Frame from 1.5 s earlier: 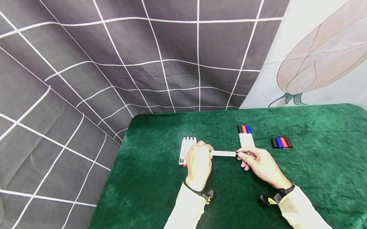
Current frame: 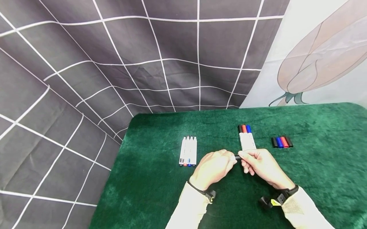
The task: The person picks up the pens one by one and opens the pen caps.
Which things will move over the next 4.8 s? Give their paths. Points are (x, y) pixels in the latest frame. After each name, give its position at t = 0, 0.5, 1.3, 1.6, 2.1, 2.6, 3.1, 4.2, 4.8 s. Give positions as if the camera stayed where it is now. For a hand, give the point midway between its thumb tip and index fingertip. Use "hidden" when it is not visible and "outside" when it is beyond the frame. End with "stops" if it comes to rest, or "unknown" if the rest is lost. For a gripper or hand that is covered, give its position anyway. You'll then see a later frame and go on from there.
white marker pen with black end: (234, 158) (233, 159) (231, 158) (231, 158) (230, 158) (230, 158) (229, 157) (226, 156) (216, 153)
black pen cap: (239, 158) (238, 158) (235, 158) (235, 158) (234, 157) (234, 158) (236, 154) (237, 153) (243, 148)
left hand: (236, 162) (236, 163) (234, 165) (233, 165) (231, 165) (231, 164) (231, 163) (231, 162) (221, 159)
right hand: (243, 159) (243, 161) (239, 160) (238, 159) (238, 159) (237, 158) (238, 155) (238, 152) (246, 144)

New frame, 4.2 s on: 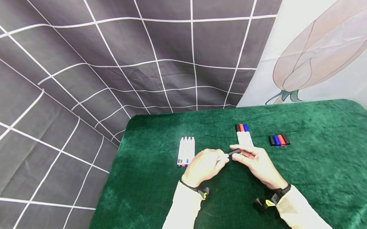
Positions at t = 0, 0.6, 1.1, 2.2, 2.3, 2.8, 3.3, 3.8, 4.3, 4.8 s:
white marker pen with black end: (224, 156) (214, 153) (202, 142) (175, 142) (175, 142) (177, 143) (177, 144) (178, 143) (179, 143) (177, 151)
black pen cap: (235, 152) (240, 147) (252, 141) (283, 133) (284, 134) (288, 135) (290, 137) stops
left hand: (228, 161) (218, 158) (208, 144) (177, 143) (177, 144) (177, 147) (178, 148) (178, 147) (178, 146) (220, 146)
right hand: (235, 151) (243, 143) (255, 141) (289, 135) (290, 136) (294, 137) (295, 138) (296, 138) (296, 138) (299, 136)

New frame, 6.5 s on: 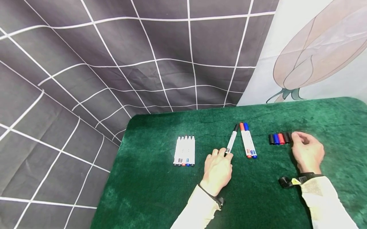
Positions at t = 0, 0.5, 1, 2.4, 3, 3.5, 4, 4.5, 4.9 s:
white marker pen with black end: (231, 142) (223, 147) (217, 143) (232, 155) (233, 157) (232, 157) stops
black pen cap: (237, 128) (233, 135) (231, 134) (238, 156) (238, 156) (236, 157) stops
left hand: (234, 159) (218, 154) (211, 148) (235, 153) (235, 160) (234, 161) (234, 160) (233, 161) (231, 162)
right hand: (300, 133) (299, 133) (283, 132) (245, 158) (244, 159) (243, 159) (242, 159) (239, 156) (238, 155)

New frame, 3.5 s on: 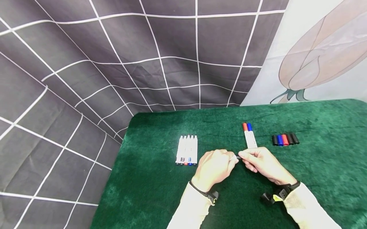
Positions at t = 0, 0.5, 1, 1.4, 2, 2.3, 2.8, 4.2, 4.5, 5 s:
left hand: (238, 161) (238, 160) (236, 161) (234, 162) (233, 163) (233, 164) (232, 164) (231, 165) (233, 165) (233, 163)

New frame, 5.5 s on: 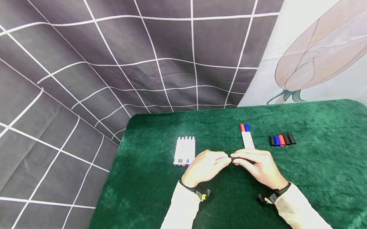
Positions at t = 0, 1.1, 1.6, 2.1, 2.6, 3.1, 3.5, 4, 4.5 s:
white marker pen with black end: (226, 158) (225, 161) (225, 161) (224, 157) (214, 151) (199, 144) (177, 138) (174, 143) (173, 145)
black pen cap: (232, 158) (231, 161) (231, 161) (235, 155) (250, 142) (270, 131) (285, 130) (301, 133) (296, 136)
left hand: (230, 164) (231, 167) (231, 168) (230, 162) (222, 150) (201, 143) (179, 138) (173, 145) (173, 149)
right hand: (237, 161) (237, 165) (237, 164) (239, 155) (254, 139) (274, 131) (292, 132) (306, 135) (303, 138)

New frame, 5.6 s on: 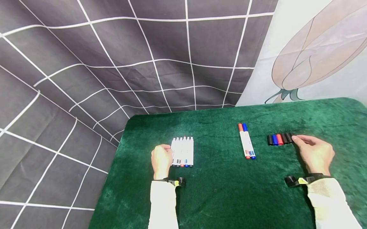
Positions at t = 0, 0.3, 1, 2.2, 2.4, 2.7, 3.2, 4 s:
white marker pen with red cap: (244, 141) (244, 141) (244, 141) (243, 138) (243, 136) (240, 135) (233, 139) (223, 147)
left hand: (171, 149) (172, 149) (186, 140) (246, 144) (248, 144) (246, 147) (233, 148) (217, 149)
right hand: (302, 137) (304, 137) (307, 131) (271, 129) (271, 129) (271, 129) (259, 130) (236, 144)

